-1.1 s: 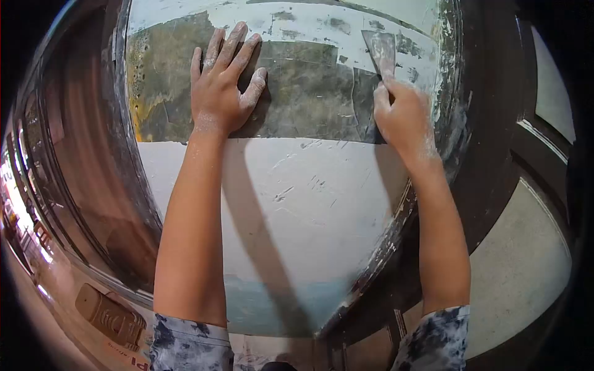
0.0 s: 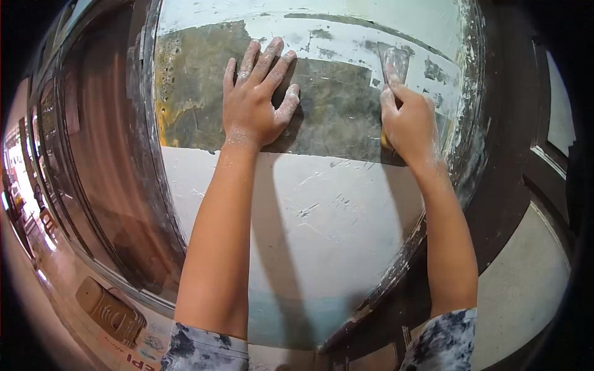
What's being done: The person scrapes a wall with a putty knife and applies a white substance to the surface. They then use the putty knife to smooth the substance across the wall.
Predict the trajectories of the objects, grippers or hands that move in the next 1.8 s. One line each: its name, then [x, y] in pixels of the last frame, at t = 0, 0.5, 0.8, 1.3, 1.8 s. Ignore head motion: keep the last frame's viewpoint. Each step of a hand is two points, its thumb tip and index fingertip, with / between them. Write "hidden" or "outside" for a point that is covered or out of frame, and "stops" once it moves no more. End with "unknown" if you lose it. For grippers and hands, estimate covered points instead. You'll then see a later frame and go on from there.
metal putty knife with yellow handle: [392, 79] [380, 64] [369, 73] [363, 68] [359, 72]
left hand: [292, 88]/[294, 52] [289, 83]/[278, 44] [290, 81]/[273, 40] unknown
right hand: [387, 90]/[388, 101] [374, 76]/[374, 81] [363, 85]/[364, 85] [354, 80]/[357, 80] [351, 84]/[352, 75]

